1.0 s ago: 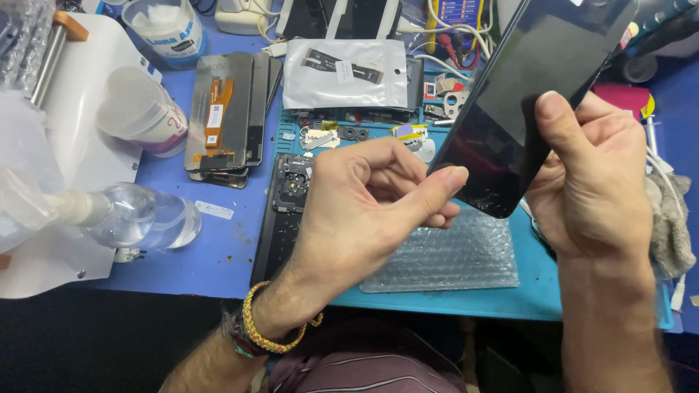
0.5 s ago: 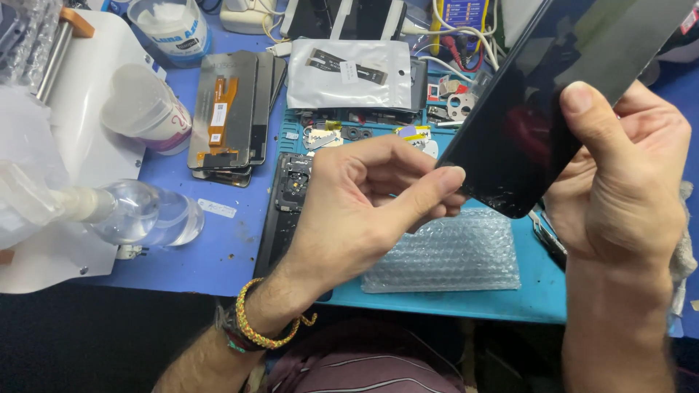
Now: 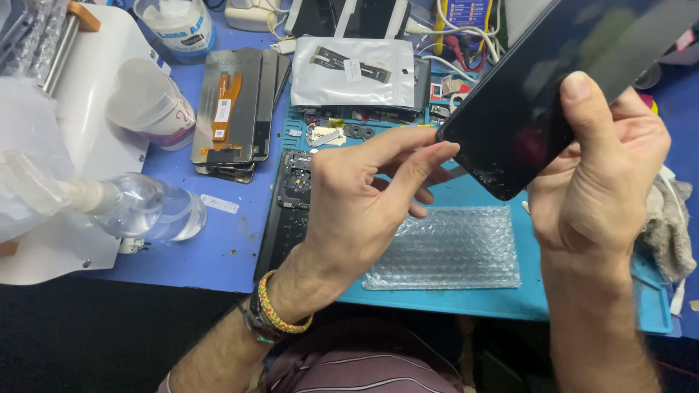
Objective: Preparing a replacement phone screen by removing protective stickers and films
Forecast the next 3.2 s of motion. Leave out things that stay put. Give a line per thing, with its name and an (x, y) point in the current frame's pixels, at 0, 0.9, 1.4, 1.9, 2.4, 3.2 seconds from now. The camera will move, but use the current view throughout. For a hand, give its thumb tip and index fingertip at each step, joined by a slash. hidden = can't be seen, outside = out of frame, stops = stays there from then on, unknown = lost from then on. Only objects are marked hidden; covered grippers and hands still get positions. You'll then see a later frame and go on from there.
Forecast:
black phone screen with white label: (568, 71) (582, 72) (570, 75) (576, 74) (570, 123) (524, 197)
left hand: (443, 155)/(445, 145) (510, 185)/(493, 213) (500, 187)/(476, 216) (498, 193)/(485, 215) (420, 157)/(410, 84) (519, 79)/(512, 72)
right hand: (571, 78)/(571, 54) (594, 84)/(572, 79) (582, 88)/(568, 89) (575, 83)/(582, 70) (545, 166)/(566, 123) (503, 237)/(513, 184)

